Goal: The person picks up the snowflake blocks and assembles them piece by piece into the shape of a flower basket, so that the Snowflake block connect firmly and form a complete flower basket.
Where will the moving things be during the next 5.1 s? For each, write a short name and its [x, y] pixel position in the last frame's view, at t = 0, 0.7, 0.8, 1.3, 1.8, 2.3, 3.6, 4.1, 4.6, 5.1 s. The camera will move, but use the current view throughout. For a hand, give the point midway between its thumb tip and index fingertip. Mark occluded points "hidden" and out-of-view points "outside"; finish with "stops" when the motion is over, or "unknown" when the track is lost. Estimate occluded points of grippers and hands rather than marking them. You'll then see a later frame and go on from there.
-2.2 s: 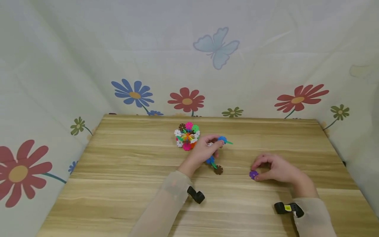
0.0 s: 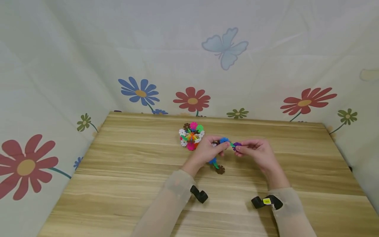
purple snowflake block: [237, 147] [240, 145] [243, 144] [249, 138] [243, 136] [210, 128] [229, 147] [229, 148] stops
arched snowflake block basket handle: [217, 152] [220, 150] [220, 147] [228, 135] [226, 123] [199, 117] [215, 135] [216, 134] [216, 137] [218, 138]
multicolored snowflake block basket body: [192, 136] [192, 136] [192, 136] [192, 136] [192, 136] [192, 136] [213, 155] stops
left hand: [225, 143] [225, 140] [224, 138] [221, 149] [209, 137] [181, 124] [196, 146] [196, 144] [197, 146] [198, 146]
right hand: [233, 146] [234, 144] [236, 143] [244, 139] [236, 135] [208, 128] [224, 146] [225, 146] [228, 149] [228, 150]

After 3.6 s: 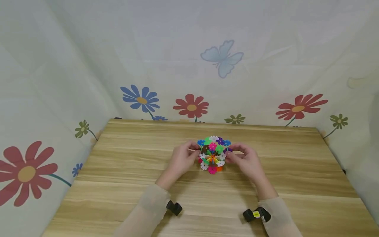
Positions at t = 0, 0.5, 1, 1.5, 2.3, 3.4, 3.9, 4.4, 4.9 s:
arched snowflake block basket handle: [214, 140] [214, 138] [215, 141] [216, 143] [220, 143] [217, 144] [217, 143] [218, 146] [219, 147]
right hand: [223, 150] [223, 150] [226, 152] [227, 154] [230, 155] [227, 156] stops

